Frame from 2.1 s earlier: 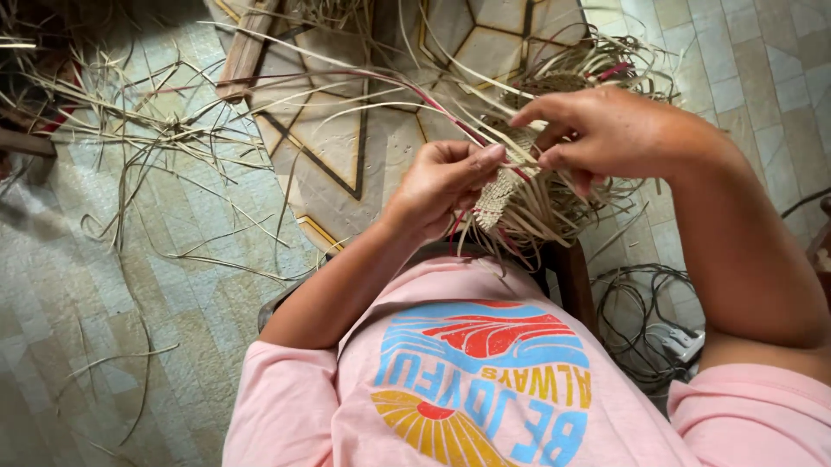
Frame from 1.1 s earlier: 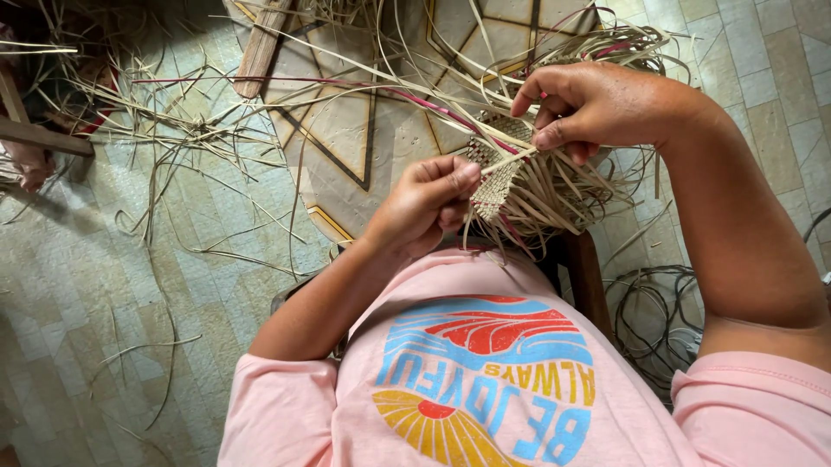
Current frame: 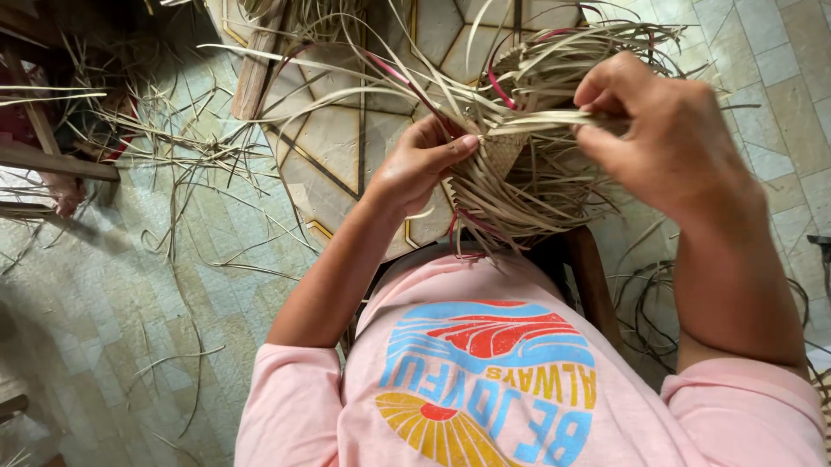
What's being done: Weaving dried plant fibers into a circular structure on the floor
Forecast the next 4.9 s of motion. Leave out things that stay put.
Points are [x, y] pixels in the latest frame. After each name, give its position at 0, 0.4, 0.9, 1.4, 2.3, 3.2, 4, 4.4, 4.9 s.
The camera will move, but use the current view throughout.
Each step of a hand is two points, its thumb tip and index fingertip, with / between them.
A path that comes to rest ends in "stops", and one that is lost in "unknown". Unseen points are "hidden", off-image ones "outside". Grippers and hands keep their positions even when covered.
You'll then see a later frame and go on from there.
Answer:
partly woven straw basket with loose strands: [532, 136] [523, 128] [519, 126] [526, 129] [540, 145] [530, 145] [525, 140] stops
left hand: [472, 143]/[470, 138] [453, 134]/[454, 134] [456, 139]/[457, 138] [490, 147]/[484, 148] [524, 157]/[516, 160] [503, 165]/[500, 163] [500, 173]/[489, 195] [497, 169]/[490, 189] [494, 166]/[483, 184]
right hand: [581, 124]/[583, 99] [564, 104]/[568, 95] [546, 114]/[552, 104] [552, 167]/[532, 169] [498, 111]/[500, 107] [510, 146]/[490, 111] [517, 156]/[494, 108] [511, 158]/[490, 110] [514, 149]/[512, 118]

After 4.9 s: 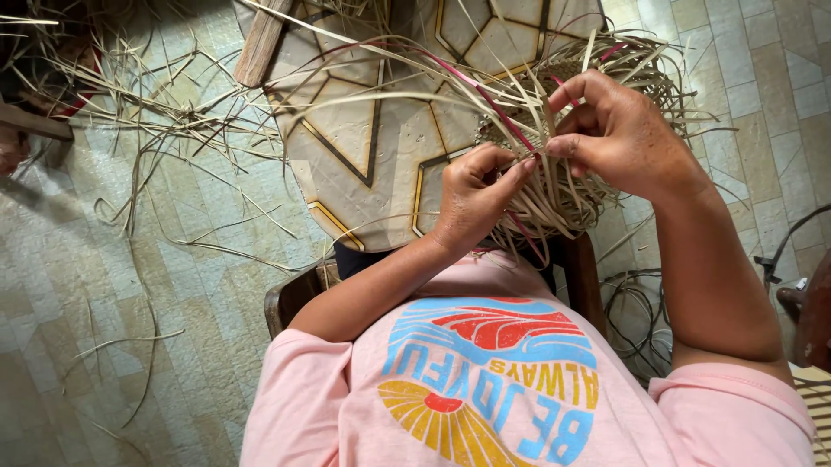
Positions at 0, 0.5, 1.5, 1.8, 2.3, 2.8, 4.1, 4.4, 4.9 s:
partly woven straw basket with loose strands: [565, 136] [561, 137] [559, 137] [558, 135] [542, 56] [496, 93] [514, 102] [524, 99] [526, 102]
left hand: [530, 162]/[515, 179] [505, 157]/[507, 177] [513, 169]/[516, 183] [511, 172]/[514, 175] [480, 109]/[480, 101] [450, 103]/[456, 97] [489, 127]/[491, 119] [493, 127]/[498, 113] [505, 138]/[506, 132]
right hand: [550, 146]/[553, 115] [548, 150]/[542, 116] [547, 153]/[541, 116] [556, 143]/[558, 121] [464, 132]/[485, 126] [458, 87]/[443, 68] [560, 69]/[538, 96] [505, 147]/[513, 137] [522, 138]/[511, 129]

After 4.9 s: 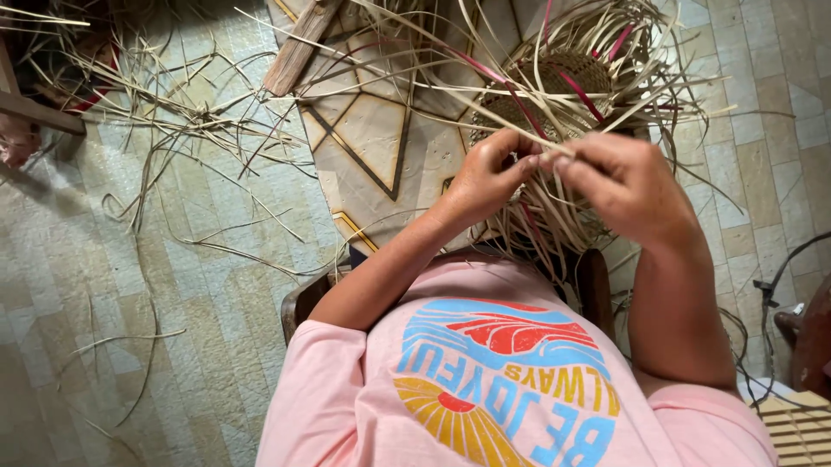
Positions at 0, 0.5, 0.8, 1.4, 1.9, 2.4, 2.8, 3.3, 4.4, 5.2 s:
partly woven straw basket with loose strands: [561, 130] [552, 136] [557, 142] [558, 138] [564, 139] [561, 142] [562, 139] [562, 136] [563, 146] [566, 150]
left hand: [535, 162]/[536, 156] [535, 174]/[523, 180] [542, 177]/[541, 173] [539, 173]/[533, 170] [534, 168]/[541, 162] [543, 186]/[536, 172] [550, 178]/[551, 168] [543, 168]/[537, 172] [542, 187]/[545, 174] [557, 184]/[558, 174]
right hand: [559, 165]/[546, 155] [544, 166]/[530, 154] [544, 163]/[537, 153] [565, 193]/[570, 186] [566, 187]/[566, 182] [552, 159]/[551, 161] [556, 157]/[564, 134] [551, 176]/[555, 162] [546, 189]/[538, 175] [572, 155]/[574, 145]

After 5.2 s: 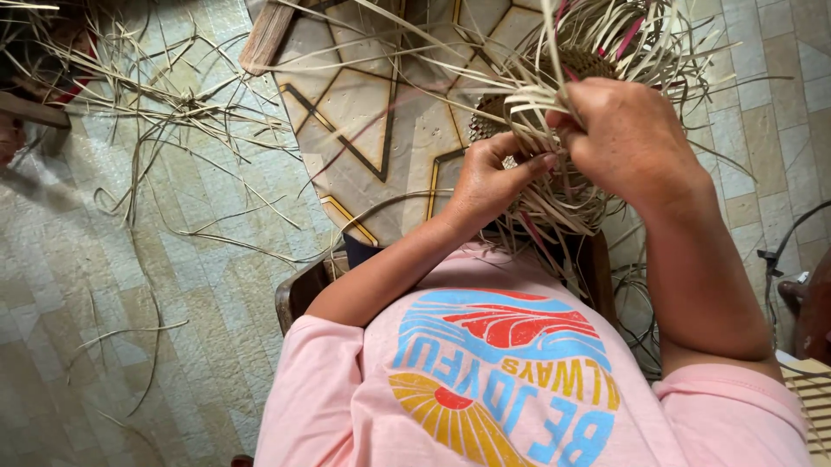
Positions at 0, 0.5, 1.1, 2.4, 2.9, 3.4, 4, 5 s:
left hand: [552, 160]/[554, 149] [544, 156]/[549, 149] [544, 146]/[549, 136] [562, 163]/[568, 140] [553, 145]/[551, 143] [567, 124]/[550, 132] [467, 30]/[459, 23] [527, 155]/[526, 153]
right hand: [568, 128]/[570, 117] [580, 162]/[569, 142] [563, 167]/[579, 154] [566, 139]/[560, 133] [566, 171]/[581, 164] [583, 225]/[586, 197] [558, 207]/[556, 214] [566, 136]/[551, 89]

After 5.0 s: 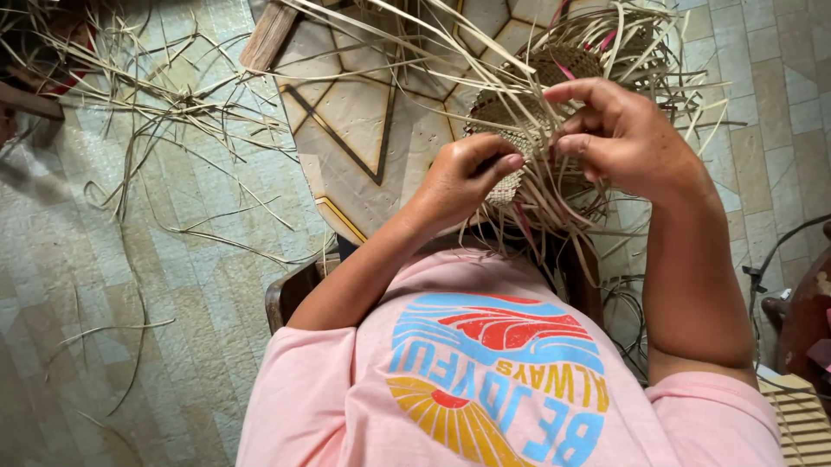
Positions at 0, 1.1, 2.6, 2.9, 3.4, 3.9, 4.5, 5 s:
partly woven straw basket with loose strands: [552, 123] [544, 120] [553, 119] [563, 117] [565, 120] [556, 124] [573, 65] outside
left hand: [522, 163]/[521, 162] [529, 180]/[508, 182] [527, 162]/[529, 153] [525, 145]/[522, 144] [516, 149]/[513, 149] [543, 161]/[531, 157] outside [456, 27]/[460, 13]
right hand: [560, 146]/[547, 100] [565, 148]/[560, 104] [543, 188]/[546, 178] [535, 240]/[527, 237] [572, 211]/[583, 190] [513, 198]/[530, 206] [446, 202]/[440, 174] outside

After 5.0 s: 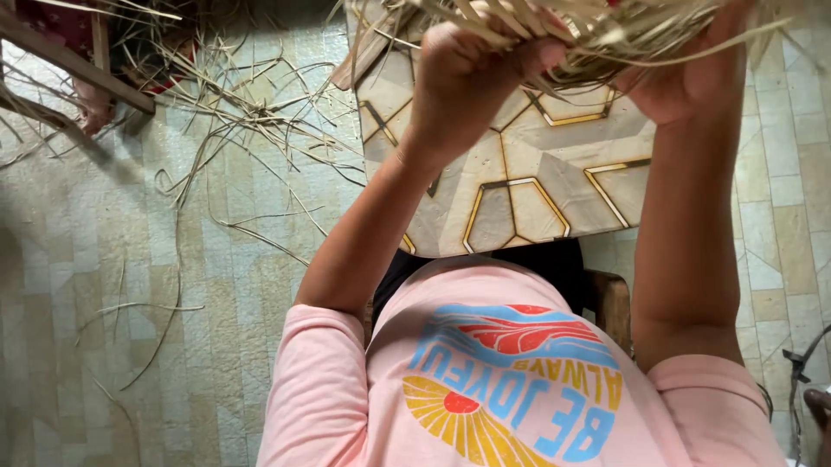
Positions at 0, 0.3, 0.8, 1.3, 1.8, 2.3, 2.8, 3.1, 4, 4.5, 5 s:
partly woven straw basket with loose strands: [610, 19] [517, 73] [505, 88] [504, 110] [490, 96] [490, 90] [495, 98] [492, 94] [535, 79] [525, 85] [515, 87]
left hand: [554, 48]/[557, 39] [513, 126]/[503, 135] [502, 106]/[479, 71] outside [436, 185]/[408, 177] [466, 143]/[460, 132] [483, 152]/[458, 165] [469, 136]/[469, 131] [525, 107]/[541, 38] [487, 86]/[501, 53] [467, 139]/[469, 119]
right hand: outside/[641, 34] [585, 136]/[583, 155] [480, 181]/[514, 169] [478, 211]/[522, 219] [468, 199]/[487, 169] [503, 167]/[510, 139] [437, 98]/[454, 109] [455, 94]/[442, 99] [414, 178]/[418, 174] [499, 115]/[487, 104] [505, 116]/[496, 112]

